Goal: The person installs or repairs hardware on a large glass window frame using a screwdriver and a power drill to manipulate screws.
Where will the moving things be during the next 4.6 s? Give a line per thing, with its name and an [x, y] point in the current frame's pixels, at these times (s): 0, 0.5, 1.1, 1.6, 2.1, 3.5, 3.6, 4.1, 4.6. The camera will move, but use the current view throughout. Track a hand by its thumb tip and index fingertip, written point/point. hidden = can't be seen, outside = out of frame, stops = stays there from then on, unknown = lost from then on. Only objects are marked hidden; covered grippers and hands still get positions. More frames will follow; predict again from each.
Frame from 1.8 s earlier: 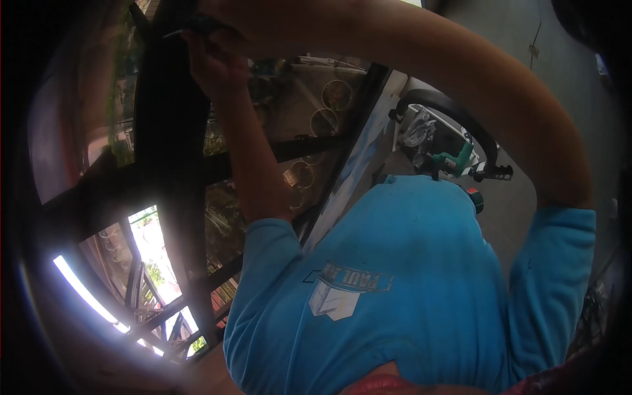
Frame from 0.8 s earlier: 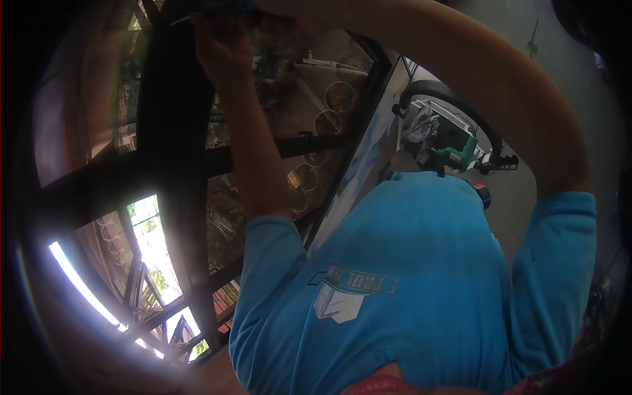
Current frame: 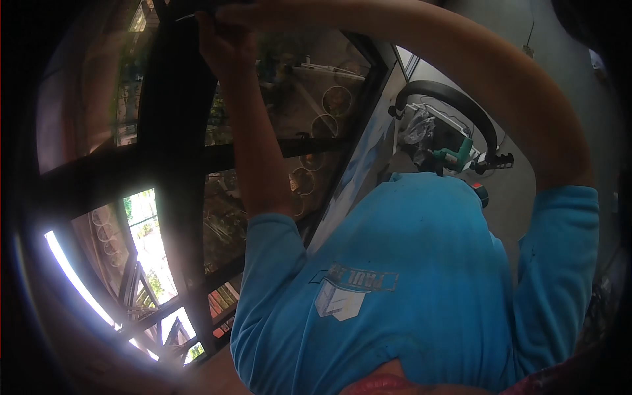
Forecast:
blue and black screwdriver: [211, 12] [208, 16] [229, 8] [212, 12] [202, 6] [247, 44] [232, 37] [213, 35] [196, 37]
left hand: [197, 13]/outside [185, 17]/outside [189, 21]/outside [187, 22]/[196, 2] [184, 25]/[196, 3] [186, 59]/[189, 47] [177, 58]/[180, 46] [163, 50]/[166, 32] [163, 48]/[162, 35]
right hand: outside/[255, 3] [235, 8]/outside outside outside/[234, 13] outside/[208, 11] [274, 54]/[229, 34] [268, 40]/[220, 32] [226, 41]/[191, 32] [226, 43]/[188, 41]

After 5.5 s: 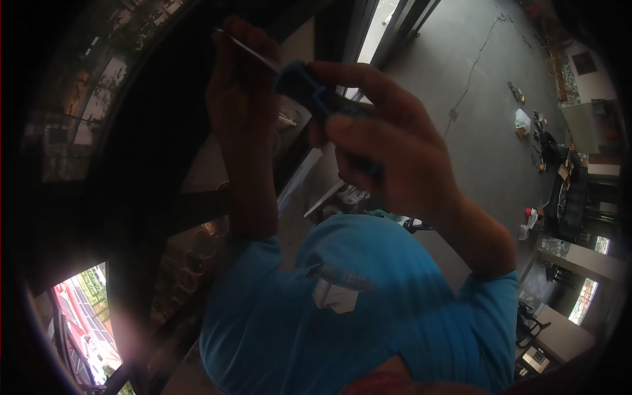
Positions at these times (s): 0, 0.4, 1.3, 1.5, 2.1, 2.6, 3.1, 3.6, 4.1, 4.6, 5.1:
blue and black screwdriver: [304, 89] [302, 91] [309, 93] [328, 89] [320, 60] [305, 60] [316, 78] [326, 79] [330, 87] [329, 78] [316, 82]
right hand: [340, 122]/[308, 73] [339, 126]/[317, 60] [336, 136]/[307, 73] [351, 129]/[342, 44] [346, 117]/[333, 57] [344, 116]/[315, 51] [356, 114]/[323, 60] [376, 75]/[321, 74] [378, 87]/[331, 67] [359, 122]/[336, 51] [340, 117]/[316, 35]

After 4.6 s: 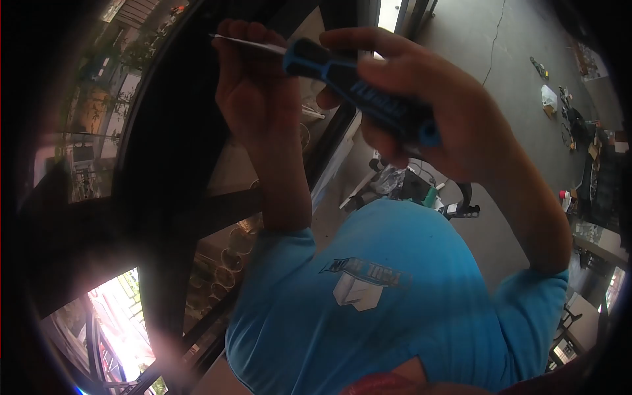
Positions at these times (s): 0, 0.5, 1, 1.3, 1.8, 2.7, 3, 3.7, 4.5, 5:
blue and black screwdriver: [328, 69] [313, 76] [309, 59] [339, 78] [320, 75] [303, 68] [331, 77] [295, 65] [303, 58] [326, 73]
left hand: [214, 49]/[226, 28] [203, 52]/[213, 36] [208, 54]/[215, 37] [212, 45]/[222, 28] [203, 46]/[214, 32] [220, 55]/[238, 29] [220, 54]/[241, 33] [216, 55]/[235, 37] [216, 47]/[230, 31] [287, 78]/[303, 33]
right hand: [362, 113]/[322, 41] [334, 110]/[297, 28] [353, 114]/[323, 53] [353, 121]/[324, 79] [365, 90]/[334, 54] [355, 124]/[335, 37] [374, 117]/[365, 54] [330, 122]/[315, 71] [346, 110]/[323, 40] [364, 125]/[362, 54]

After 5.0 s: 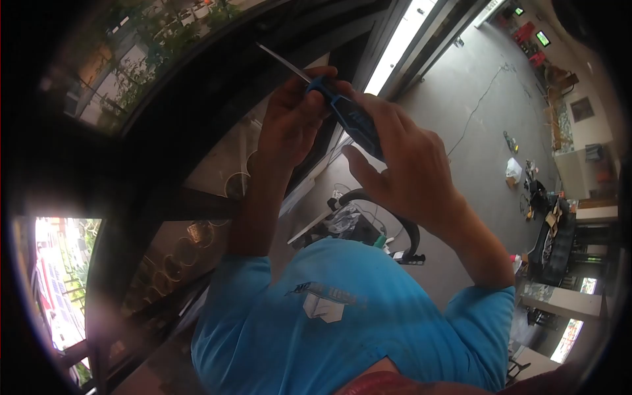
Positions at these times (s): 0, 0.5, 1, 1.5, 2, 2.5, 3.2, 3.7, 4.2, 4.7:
left hand: [307, 97]/[326, 70] [319, 97]/[333, 76] [316, 102]/[336, 80] [308, 98]/[324, 74] [312, 102]/[325, 79] [304, 99]/[320, 75] [322, 80]/[330, 69] [326, 88]/[334, 77] [325, 83]/[334, 77] [315, 84]/[325, 68]
right hand: [349, 142]/[360, 96] [359, 133]/[353, 114] [352, 133]/[336, 146] [346, 146]/[353, 113] [342, 155]/[354, 108] [354, 147]/[348, 127] [350, 140]/[360, 106] [343, 148]/[353, 121] [348, 144]/[354, 116] [348, 142]/[359, 111]

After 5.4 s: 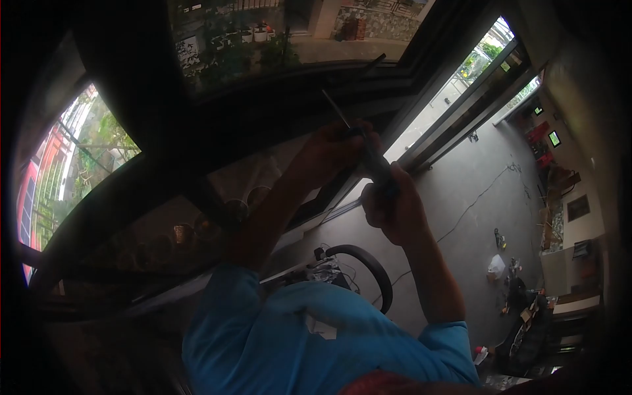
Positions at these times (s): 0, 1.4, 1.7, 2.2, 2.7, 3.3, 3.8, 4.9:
blue and black screwdriver: [365, 148] [362, 150] [363, 153] [358, 150] [350, 151] [356, 144] [353, 139] [364, 129]
left hand: [356, 135]/[370, 126] [355, 134]/[363, 126] [357, 131]/[359, 126] [343, 137]/[353, 127] [333, 138]/[339, 122] [341, 129]/[356, 121] [323, 106]/[342, 103] [336, 109]/[341, 102]
right hand: [390, 167]/[373, 175] [372, 176]/[379, 167] [366, 176]/[384, 162] [372, 183]/[387, 151] [369, 178]/[371, 164] [361, 171]/[357, 168] [362, 162]/[354, 159] [365, 180]/[368, 131]

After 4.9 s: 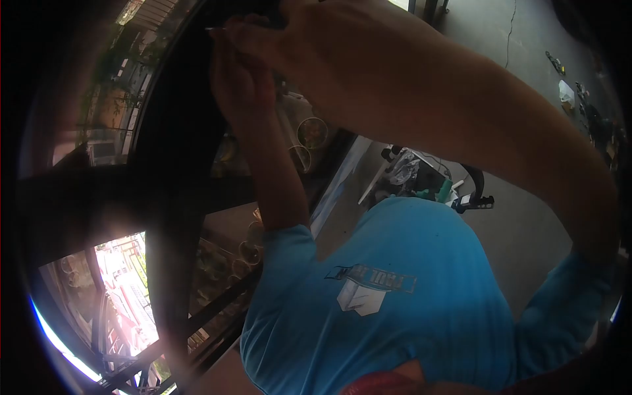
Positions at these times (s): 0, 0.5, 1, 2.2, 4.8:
blue and black screwdriver: [269, 20] [405, 85] [441, 114] [438, 115] hidden

